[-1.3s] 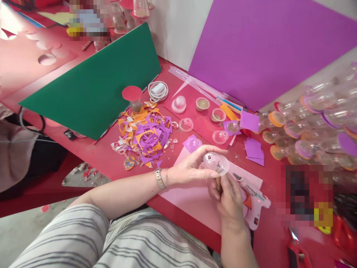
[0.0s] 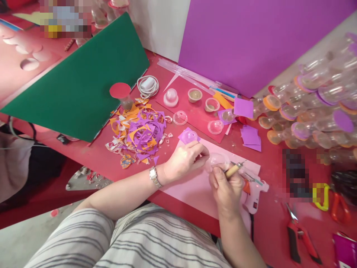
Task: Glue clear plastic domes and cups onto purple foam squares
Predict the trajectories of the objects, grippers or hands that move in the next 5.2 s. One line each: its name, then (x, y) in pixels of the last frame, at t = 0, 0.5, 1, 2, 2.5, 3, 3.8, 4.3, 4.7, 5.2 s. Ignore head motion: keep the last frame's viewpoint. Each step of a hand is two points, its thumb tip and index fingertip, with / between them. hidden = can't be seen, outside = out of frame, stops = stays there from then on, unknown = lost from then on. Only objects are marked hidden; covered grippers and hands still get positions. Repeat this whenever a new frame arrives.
clear plastic dome: (218, 162) (217, 161) (217, 160) (213, 160) (218, 160) (210, 161) (206, 167) stops
wooden-handled craft knife: (233, 170) (233, 168) (231, 167) (222, 174) (231, 170) (227, 161) (219, 177) (216, 180) (208, 184) (203, 183)
left hand: (203, 157)/(204, 160) (214, 156)/(204, 159) (214, 152)/(203, 156) (198, 158)/(199, 161) (212, 158)/(204, 160) (163, 138)/(159, 143) (162, 130)/(163, 130) (223, 176)/(211, 172) (206, 175)/(198, 176) (195, 171)/(194, 175)
right hand: (214, 168)/(217, 173) (217, 167)/(217, 169) (214, 165)/(212, 166) (209, 167)/(206, 170) (215, 168)/(211, 174) (219, 163)/(211, 169) (218, 180)/(215, 177) (219, 184)/(214, 188) (213, 189)/(208, 194) (209, 189)/(202, 193)

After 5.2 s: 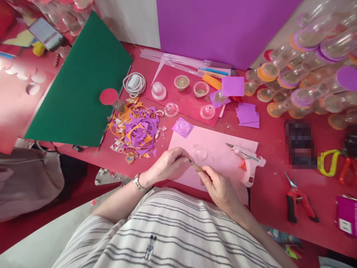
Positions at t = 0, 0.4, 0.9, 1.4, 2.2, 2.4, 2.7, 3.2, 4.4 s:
clear plastic dome: (200, 153) (200, 153) (200, 153) (200, 153) (200, 153) (200, 153) (200, 153) (200, 153) (208, 129)
wooden-handled craft knife: (197, 167) (199, 167) (200, 165) (201, 167) (197, 169) (195, 171) (195, 172) (224, 169) (277, 170)
left hand: (188, 159)/(187, 162) (189, 159)/(189, 161) (193, 159)/(190, 159) (170, 142)/(165, 145) (188, 165)/(186, 165) (184, 168)/(184, 169) (185, 167)/(180, 169) (179, 154)/(173, 158) (204, 133)/(206, 126)
right hand: (201, 172)/(197, 175) (202, 171)/(199, 175) (203, 169)/(200, 173) (204, 171)/(202, 173) (201, 172)/(197, 169) (200, 174)/(196, 171) (201, 175)/(197, 172) (229, 173)/(225, 171) (260, 177)/(259, 174)

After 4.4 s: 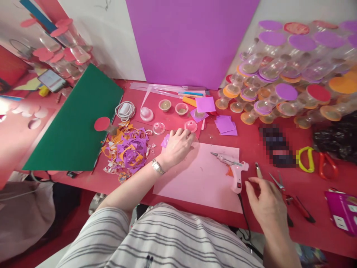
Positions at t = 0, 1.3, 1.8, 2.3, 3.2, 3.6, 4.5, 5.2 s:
pink hot glue gun: (235, 167) (242, 167) (249, 160) (260, 150) (240, 142) (232, 154) (217, 162) (215, 162)
purple foam square with clear dome: (166, 141) (190, 165) (189, 161) (188, 160) stops
clear plastic cup: (191, 125) (191, 125) (191, 125) (191, 125) (185, 125) (173, 138) (177, 138) (178, 138)
left hand: (191, 146)/(192, 140) (187, 169)/(190, 158) (184, 166)/(190, 153) (186, 167)/(189, 152) (184, 125)/(185, 116) (176, 148)/(179, 132) (186, 145)/(178, 133) (188, 145)/(177, 134)
right hand: (247, 183)/(249, 180) (241, 178)/(246, 182) unknown

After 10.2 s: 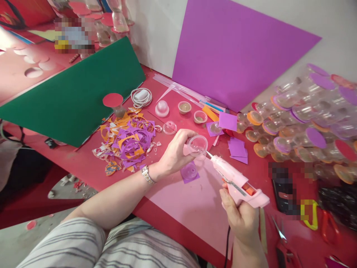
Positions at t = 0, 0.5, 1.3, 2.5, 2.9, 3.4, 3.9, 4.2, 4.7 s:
pink hot glue gun: (238, 185) (239, 184) (238, 184) (244, 182) (243, 179) (243, 181) stops
right hand: (221, 190)/(219, 188) (223, 190)/(221, 189) (221, 189)/(219, 190) (225, 187)/(221, 186) (228, 185)/(223, 185) (229, 190)/(220, 184) (226, 191)/(222, 186) (224, 188)/(224, 186) (221, 190)/(223, 188)

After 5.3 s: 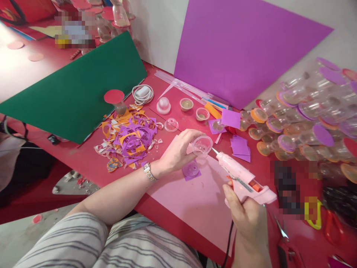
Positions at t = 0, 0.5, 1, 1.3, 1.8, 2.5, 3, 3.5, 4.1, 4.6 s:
pink hot glue gun: (243, 180) (242, 180) (246, 180) (246, 180) (243, 179) (244, 178) (252, 179) (254, 165) (229, 156) (235, 147)
clear plastic cup: (202, 144) (202, 144) (203, 144) (203, 147) (203, 146) (204, 148) (202, 143) (220, 184) (219, 195) (216, 192)
left hand: (203, 152)/(205, 139) (204, 151)/(206, 139) (204, 153)/(205, 138) (204, 153)/(207, 140) (203, 152)/(207, 140) (203, 154)/(208, 142) (207, 155)/(202, 138) (217, 211)/(227, 181) (212, 238)/(228, 195) (204, 241)/(229, 187)
right hand: (222, 187)/(223, 186) (223, 186)/(224, 187) (226, 185)/(223, 184) (225, 185)/(224, 186) (226, 186)/(223, 186) (224, 185)/(223, 188) (230, 182)/(225, 180) (237, 172)/(227, 167) (238, 172)/(225, 168) (228, 165)/(221, 156)

